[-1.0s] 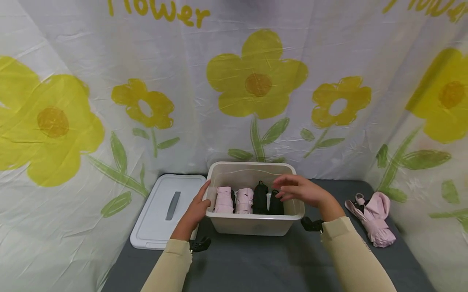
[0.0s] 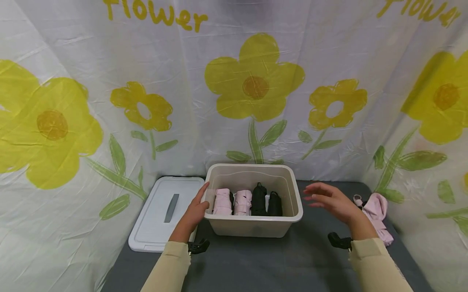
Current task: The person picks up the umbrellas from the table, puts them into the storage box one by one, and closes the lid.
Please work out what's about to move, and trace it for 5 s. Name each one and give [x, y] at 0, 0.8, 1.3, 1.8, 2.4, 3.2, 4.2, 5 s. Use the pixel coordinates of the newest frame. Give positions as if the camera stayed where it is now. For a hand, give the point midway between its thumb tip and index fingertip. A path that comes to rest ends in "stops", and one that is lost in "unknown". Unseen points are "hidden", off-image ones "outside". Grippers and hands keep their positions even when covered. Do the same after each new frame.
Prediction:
loosely folded pink umbrella: [377, 216] [377, 216] [377, 216] [377, 216] [377, 216] [371, 207] stops
right hand: [304, 193] [321, 200] [329, 207] [338, 211] [349, 218] [357, 221] [362, 220] [358, 222]

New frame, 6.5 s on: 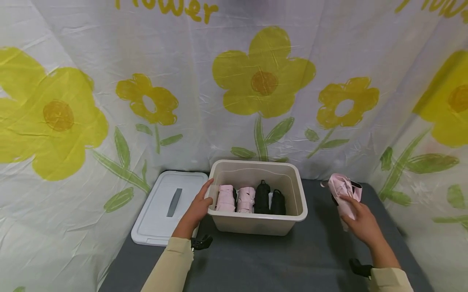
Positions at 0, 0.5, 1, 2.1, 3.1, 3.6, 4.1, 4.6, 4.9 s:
loosely folded pink umbrella: [344, 194] [334, 188] [326, 181] [306, 172] [280, 172] [270, 175] [265, 178] [259, 179] [256, 181]
right hand: [336, 204] [327, 197] [319, 190] [298, 180] [274, 180] [267, 182] [265, 186] [260, 186] [256, 187]

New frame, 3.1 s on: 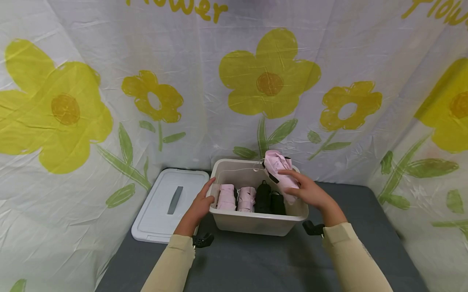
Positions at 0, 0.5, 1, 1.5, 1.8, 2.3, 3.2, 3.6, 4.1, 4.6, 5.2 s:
loosely folded pink umbrella: [282, 173] [272, 175] [267, 178] [261, 179] [258, 181] [257, 184] [253, 195] stops
left hand: [210, 187] [210, 187] [210, 187] [210, 187] [210, 188] [210, 187] [210, 187] [210, 185] [195, 184] [182, 192] [172, 195]
right hand: [277, 180] [269, 182] [267, 186] [262, 186] [258, 187] [254, 188] [259, 185] [264, 191] [272, 198] [277, 207] [278, 218]

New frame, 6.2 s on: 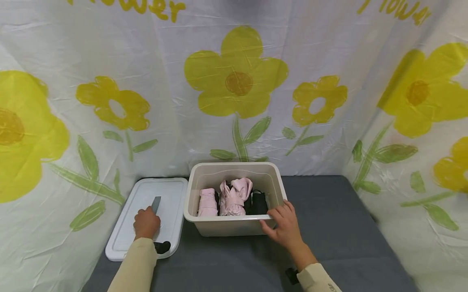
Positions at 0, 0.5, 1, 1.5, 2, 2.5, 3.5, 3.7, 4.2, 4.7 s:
white box lid with gray handle: [152, 213] [150, 214] [143, 212] [137, 209] [134, 206] [141, 203] [158, 196] [163, 196] [170, 193] [179, 191]
left hand: [149, 214] [145, 216] [139, 212] [131, 208] [128, 204] [133, 202] [150, 196] [155, 195] [162, 191] [172, 189]

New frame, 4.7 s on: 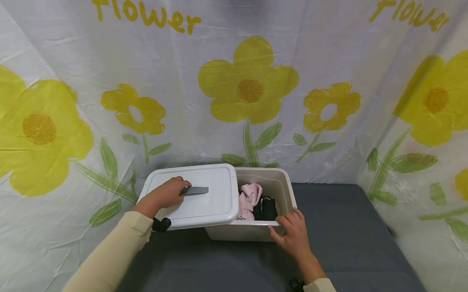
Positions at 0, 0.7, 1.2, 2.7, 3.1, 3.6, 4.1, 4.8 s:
white box lid with gray handle: [189, 193] [198, 192] [210, 191] [233, 191] [239, 191] [246, 191] stops
left hand: [183, 191] [193, 190] [203, 191] [225, 190] [230, 190] [237, 190] stops
right hand: [269, 223] [269, 224] [269, 224] [280, 222] stops

